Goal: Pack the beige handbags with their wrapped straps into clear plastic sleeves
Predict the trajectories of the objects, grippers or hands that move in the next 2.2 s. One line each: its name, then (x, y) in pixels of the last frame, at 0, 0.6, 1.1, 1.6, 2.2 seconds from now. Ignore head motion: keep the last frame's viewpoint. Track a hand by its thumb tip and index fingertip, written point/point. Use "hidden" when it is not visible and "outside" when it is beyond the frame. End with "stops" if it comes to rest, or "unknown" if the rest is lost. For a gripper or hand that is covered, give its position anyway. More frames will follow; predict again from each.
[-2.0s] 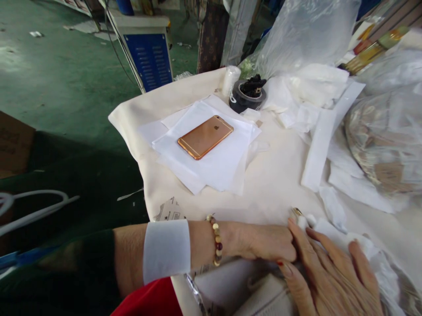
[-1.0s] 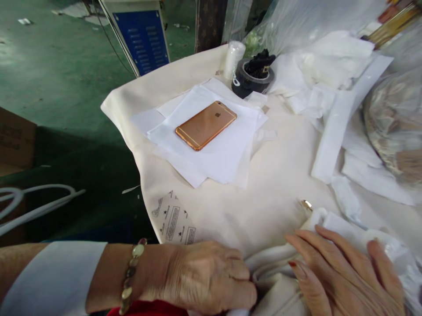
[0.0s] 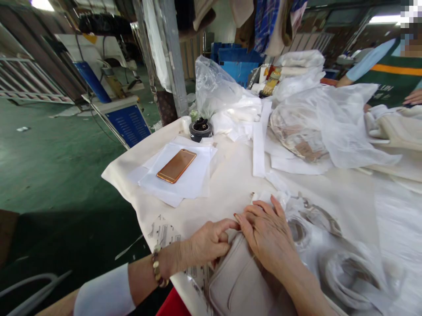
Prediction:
beige handbag with wrapped straps: (274, 272) (267, 259) (262, 243) (264, 241) (276, 272)
left hand: (223, 252)/(239, 240) (230, 255)/(236, 244) (233, 259)/(245, 256) (231, 259)/(239, 258) (243, 253)/(235, 245)
right hand: (241, 215)/(240, 224) (241, 216)/(239, 222) (246, 225)/(240, 222) (249, 227)/(242, 221) (238, 213)/(240, 220)

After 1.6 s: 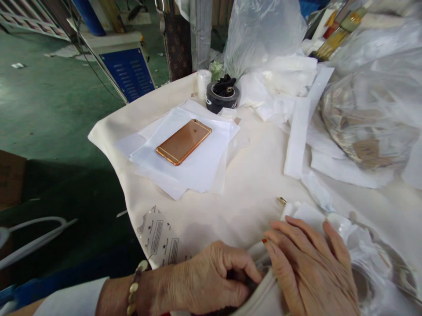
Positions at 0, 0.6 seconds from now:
beige handbag with wrapped straps: (303, 290) outside
left hand: (245, 298)/(259, 302) (262, 288)/(249, 267)
right hand: (277, 255)/(262, 236) (263, 229)/(261, 236)

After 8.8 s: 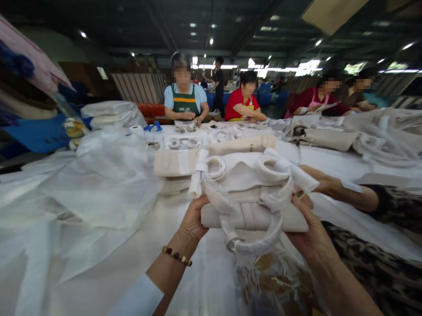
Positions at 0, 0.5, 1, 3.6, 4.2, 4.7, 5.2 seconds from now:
beige handbag with wrapped straps: (245, 193) outside outside outside hidden hidden outside
right hand: (286, 193)/(285, 186) (148, 263)/(147, 264) outside unknown

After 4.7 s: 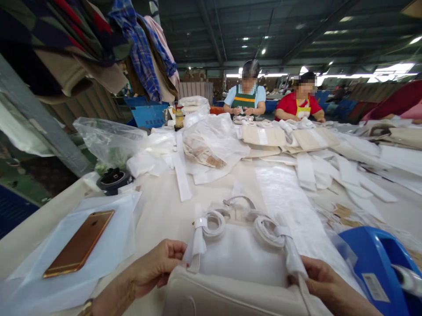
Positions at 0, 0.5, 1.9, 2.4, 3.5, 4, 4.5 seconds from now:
beige handbag with wrapped straps: (239, 272) (240, 263) (247, 296) (245, 301) (244, 301) (241, 294) (241, 298)
left hand: (192, 270)/(195, 264) (195, 258)/(194, 263) outside/(196, 254) (200, 304)/(195, 268) (271, 314)/(264, 278) (275, 294)/(256, 279) (273, 287)/(259, 285)
right hand: (289, 279)/(281, 279) (287, 278)/(289, 282) (297, 287)/(283, 285) outside/(280, 279) (283, 302)/(277, 277) (282, 296)/(273, 275) (279, 290)/(274, 278)

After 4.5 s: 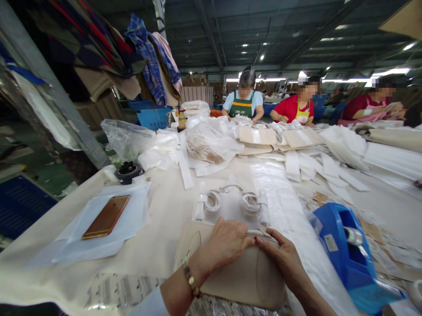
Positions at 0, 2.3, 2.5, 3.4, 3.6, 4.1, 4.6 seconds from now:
beige handbag with wrapped straps: (231, 246) (230, 229) (231, 229) (227, 230) (226, 231) stops
left hand: (253, 236)/(244, 239) (229, 195)/(231, 197) (230, 195)/(235, 197) (253, 199)/(248, 196) (252, 198)/(248, 196) (255, 200)/(249, 191) (256, 205)/(252, 200)
right hand: (257, 236)/(256, 234) (235, 235)/(228, 226) (251, 224)/(244, 215) unknown

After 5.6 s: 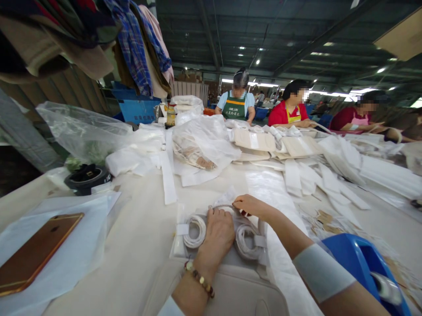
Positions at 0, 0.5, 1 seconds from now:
right hand: (228, 206)/(231, 207) (236, 211)/(241, 212) (215, 202)/(217, 205)

